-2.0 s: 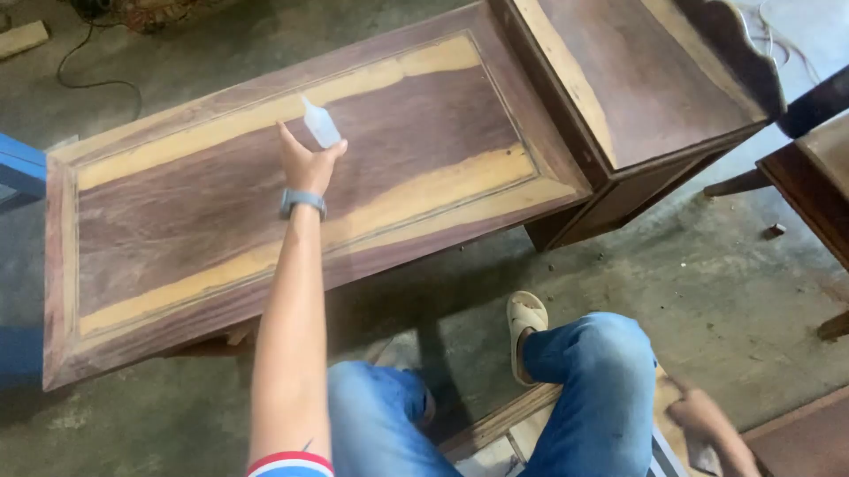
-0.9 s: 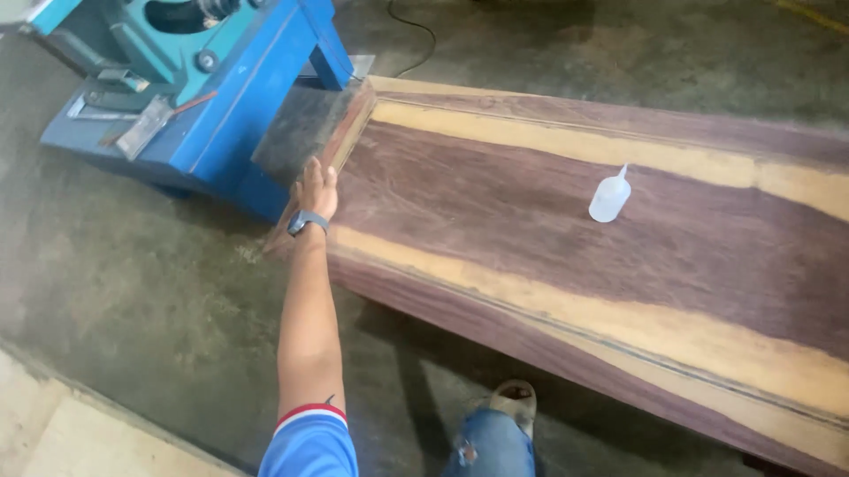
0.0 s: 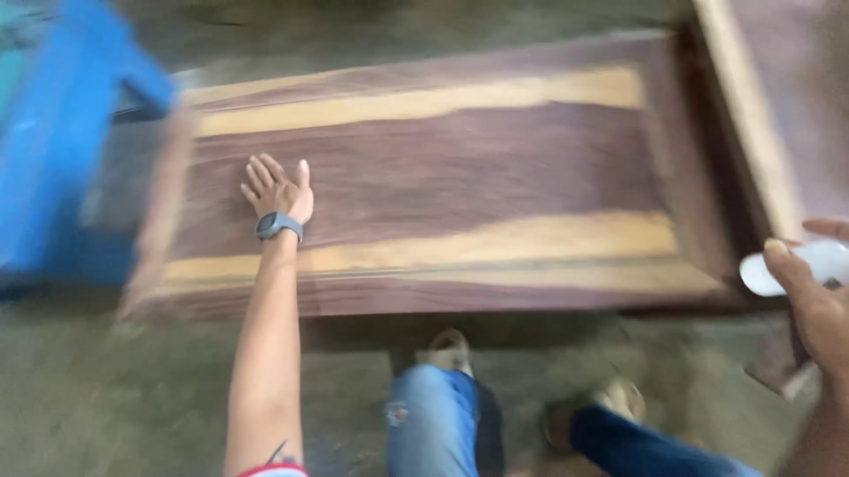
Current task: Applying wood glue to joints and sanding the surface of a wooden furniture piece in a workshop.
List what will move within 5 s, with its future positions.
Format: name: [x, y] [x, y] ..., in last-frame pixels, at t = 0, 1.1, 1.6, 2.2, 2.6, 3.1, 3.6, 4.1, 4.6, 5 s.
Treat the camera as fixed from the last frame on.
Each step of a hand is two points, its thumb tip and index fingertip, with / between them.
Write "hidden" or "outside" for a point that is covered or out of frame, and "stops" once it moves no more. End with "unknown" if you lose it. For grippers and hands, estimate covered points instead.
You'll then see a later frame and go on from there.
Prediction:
translucent white glue bottle with nozzle: [796, 268] outside outside outside outside outside outside outside outside [770, 314]
folded brown sandpaper: [783, 358] [829, 338] [827, 337] [823, 334] [819, 333] [821, 334] [817, 332] [819, 331] outside [765, 414]
left hand: [300, 162]/[261, 156] [727, 184]/[694, 147] [701, 243]/[686, 196] [647, 259]/[669, 216] [699, 278]/[674, 207] [681, 293]/[701, 234] [678, 302]/[700, 241] [661, 271]/[664, 205] [662, 273]/[673, 213] [664, 273]/[675, 210]
right hand: [774, 247]/[801, 228] outside outside outside outside outside outside outside outside [748, 324]/[778, 299]

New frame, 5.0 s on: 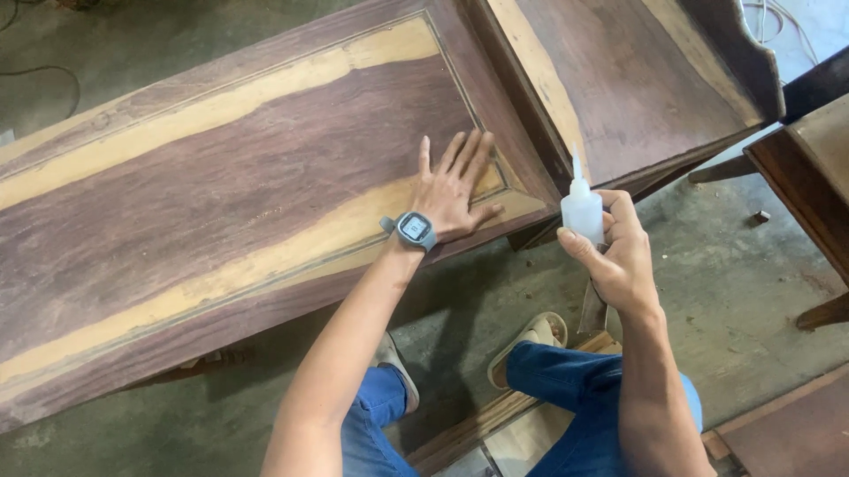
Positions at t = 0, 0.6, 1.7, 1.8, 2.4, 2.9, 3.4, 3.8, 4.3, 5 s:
translucent white glue bottle with nozzle: [582, 216] [557, 226] [541, 211] [541, 211] [546, 210] [547, 213] [516, 220] [385, 201] [302, 181] [298, 192]
folded brown sandpaper: [594, 305] [580, 307] [539, 284] [539, 284] [540, 283] [544, 286] [508, 302] [398, 287] [502, 125] [432, 182]
left hand: [506, 205]/[498, 144] [503, 197]/[495, 150] [463, 173]/[453, 136] [464, 173]/[454, 136] [465, 172]/[455, 136] [461, 172]/[454, 136] [505, 338]/[499, 250] [394, 209]/[401, 207] [319, 185]/[293, 178] [436, 227]/[397, 164]
right hand: [562, 232]/[585, 201] [534, 243]/[567, 215] [523, 216]/[546, 198] [523, 214]/[547, 197] [526, 215]/[549, 196] [528, 217]/[549, 197] [528, 216]/[510, 220] [400, 204]/[390, 192] [566, 21]/[533, 45] [489, 72]/[466, 132]

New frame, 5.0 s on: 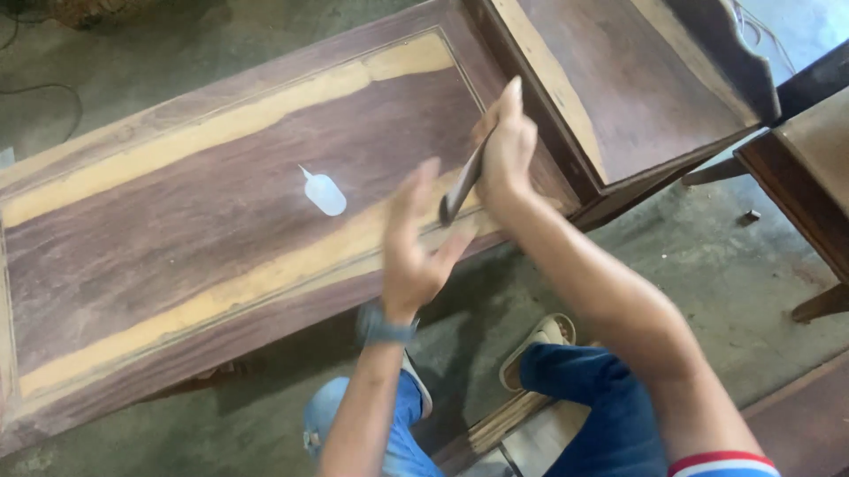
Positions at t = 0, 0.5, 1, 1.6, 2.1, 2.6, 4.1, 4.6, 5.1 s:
folded brown sandpaper: [464, 183] [464, 162] [492, 178] [499, 193] [471, 154] [493, 194] hidden hidden hidden
left hand: [472, 224]/[435, 166] [459, 175]/[469, 149] [484, 173]/[489, 170] [491, 201]/[497, 200] [464, 173]/[472, 168] [481, 199]/[488, 196] [499, 185]/[498, 190] [499, 193]/[496, 196] [498, 172]/[496, 174]
right hand: [518, 80]/[496, 135] [679, 164]/[684, 152] [676, 167]/[681, 155] [675, 172]/[681, 159] [672, 175]/[677, 159] [642, 180]/[650, 163] [634, 191]/[647, 167] [626, 199]/[640, 162] [625, 207]/[638, 167]

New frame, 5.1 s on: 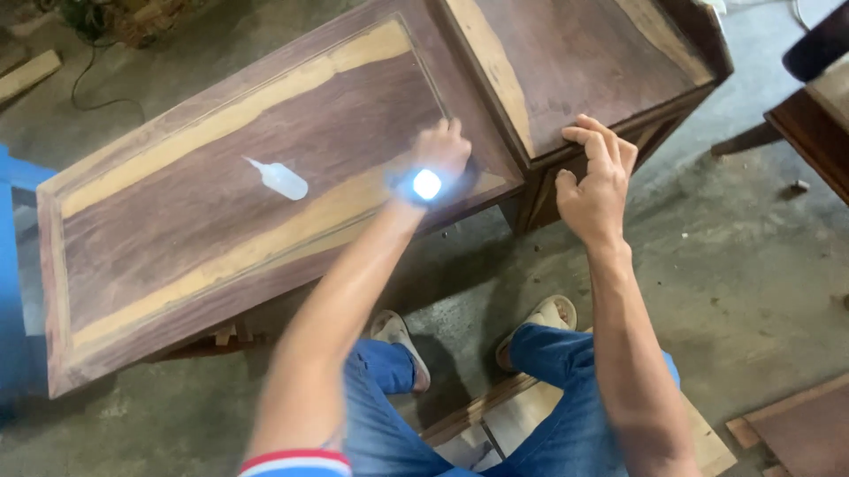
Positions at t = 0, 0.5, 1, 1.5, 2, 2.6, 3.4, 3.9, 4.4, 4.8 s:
translucent white glue bottle with nozzle: [284, 180] [284, 180] [284, 180] [284, 180] [284, 180] [284, 180] [389, 168] [417, 163] stops
folded brown sandpaper: hidden [460, 173] [428, 226] [439, 209] [460, 193] [445, 136] [511, 184] [483, 203] stops
left hand: [457, 152]/[456, 153] [446, 195]/[452, 192] [439, 223]/[442, 219] [404, 209]/[402, 196] [371, 201]/[376, 192] [292, 185]/[222, 172] [402, 183]/[392, 151] [410, 168]/[429, 150] [404, 167]/[429, 148] [404, 164]/[426, 151]
right hand: [563, 179]/[566, 137] [568, 179]/[568, 135] [443, 233]/[432, 215] [472, 219]/[454, 197] [490, 211]/[466, 182] [469, 148]/[451, 132] [536, 211]/[517, 180] [501, 233]/[471, 187] stops

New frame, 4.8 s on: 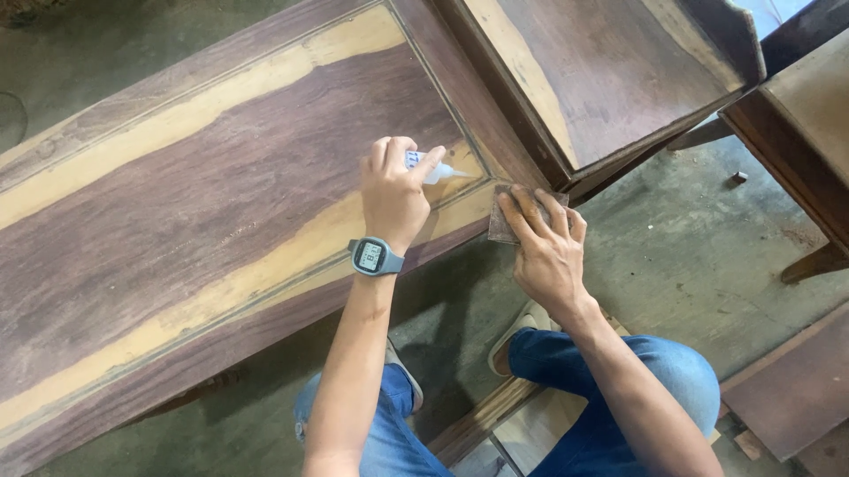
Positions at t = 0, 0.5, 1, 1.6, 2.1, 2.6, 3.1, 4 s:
translucent white glue bottle with nozzle: [424, 166] [424, 167] [379, 173] [299, 191] [267, 204] [256, 205] [257, 209] [289, 208]
folded brown sandpaper: [513, 215] [512, 214] [492, 212] [504, 203] [500, 202] [505, 174] [482, 182] [461, 181]
left hand: [412, 171]/[439, 156] [411, 173]/[440, 158] [392, 189]/[374, 148] [328, 192]/[278, 163] [298, 201]/[244, 175] [288, 200]/[230, 177] [290, 204]/[228, 182] [314, 210]/[273, 184]
right hand: [530, 241]/[501, 200] [529, 244]/[501, 200] [502, 228]/[475, 206] [532, 233]/[496, 206] [527, 230]/[492, 211] [524, 209]/[509, 168] [503, 199]/[493, 184] [491, 200]/[478, 187]

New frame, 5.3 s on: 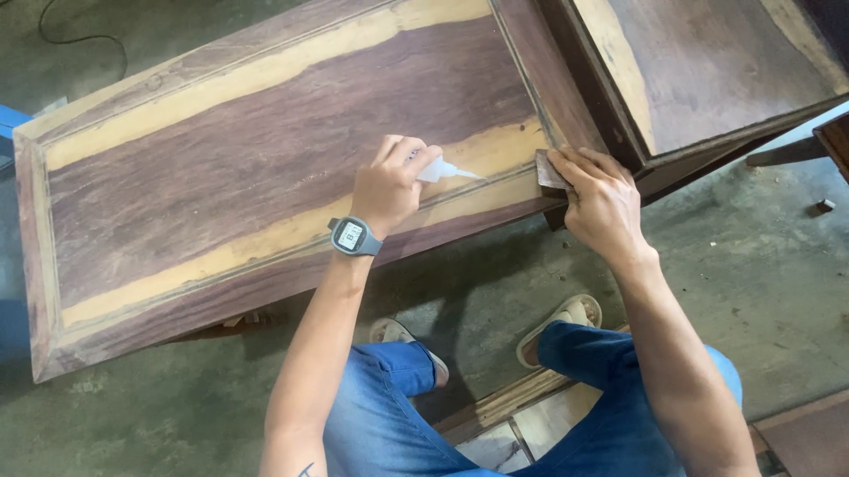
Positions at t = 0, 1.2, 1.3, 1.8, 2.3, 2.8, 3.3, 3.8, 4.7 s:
translucent white glue bottle with nozzle: [427, 166] [432, 166] [432, 166] [435, 165] [434, 165] [431, 173] [334, 186] [324, 181] [317, 185]
folded brown sandpaper: [553, 171] [554, 170] [553, 170] [553, 171] [554, 170] [552, 165] [482, 166] [487, 191] [501, 217]
left hand: [424, 178]/[440, 155] [417, 172]/[437, 163] [418, 173]/[437, 163] [427, 175]/[437, 162] [422, 169]/[437, 162] [418, 183]/[436, 162] [351, 190]/[316, 172] [342, 187]/[302, 170] [328, 188]/[296, 179]
right hand: [570, 191]/[550, 154] [571, 190]/[551, 155] [573, 192]/[550, 154] [573, 191]/[549, 155] [572, 192]/[550, 155] [571, 183]/[550, 150] [507, 181]/[473, 160] [517, 199]/[483, 183] [521, 250]/[496, 209]

